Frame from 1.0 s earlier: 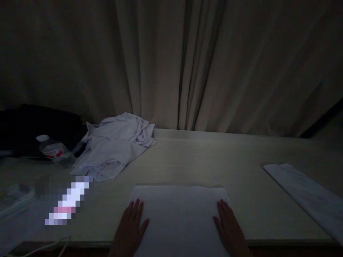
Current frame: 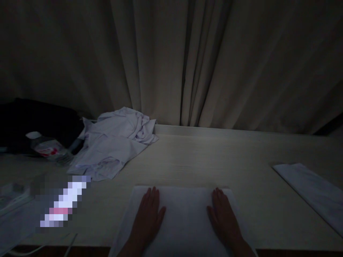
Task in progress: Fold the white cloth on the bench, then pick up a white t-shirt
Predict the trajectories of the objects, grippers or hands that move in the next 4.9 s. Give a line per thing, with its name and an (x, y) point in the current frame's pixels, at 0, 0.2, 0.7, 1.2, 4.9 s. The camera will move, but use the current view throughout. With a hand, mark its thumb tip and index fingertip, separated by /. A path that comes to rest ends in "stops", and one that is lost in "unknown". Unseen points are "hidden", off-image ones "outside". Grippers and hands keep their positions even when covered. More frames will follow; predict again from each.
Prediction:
white cloth: (183, 228) (183, 228) (183, 228) (183, 228) outside
left hand: (163, 209)/(159, 191) (177, 209)/(175, 191) (177, 208)/(176, 190) (180, 207)/(180, 190) outside
right hand: (207, 208)/(212, 192) (192, 209)/(197, 191) (191, 208)/(196, 190) (187, 207)/(189, 189) outside

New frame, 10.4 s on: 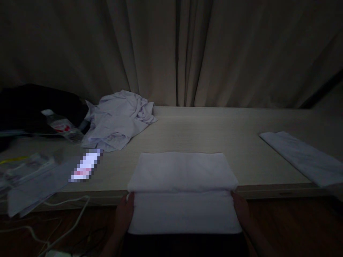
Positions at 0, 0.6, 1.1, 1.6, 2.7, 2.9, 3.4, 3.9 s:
white cloth: (183, 193) (183, 193) (188, 145) (183, 164) (181, 168) stops
left hand: (133, 193)/(135, 196) (131, 191)/(133, 192) (143, 121)/(138, 122) (141, 163)/(138, 161) (158, 168)/(156, 158) (159, 166)/(156, 157) (165, 154)/(160, 146) (165, 146)/(161, 138)

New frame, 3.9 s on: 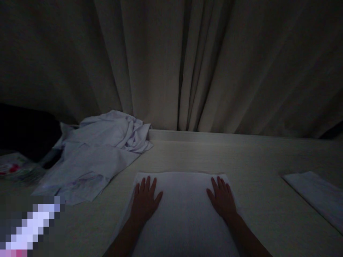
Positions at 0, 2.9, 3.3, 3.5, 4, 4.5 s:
white cloth: (181, 221) (181, 221) (181, 221) (181, 221) (177, 233) (179, 238)

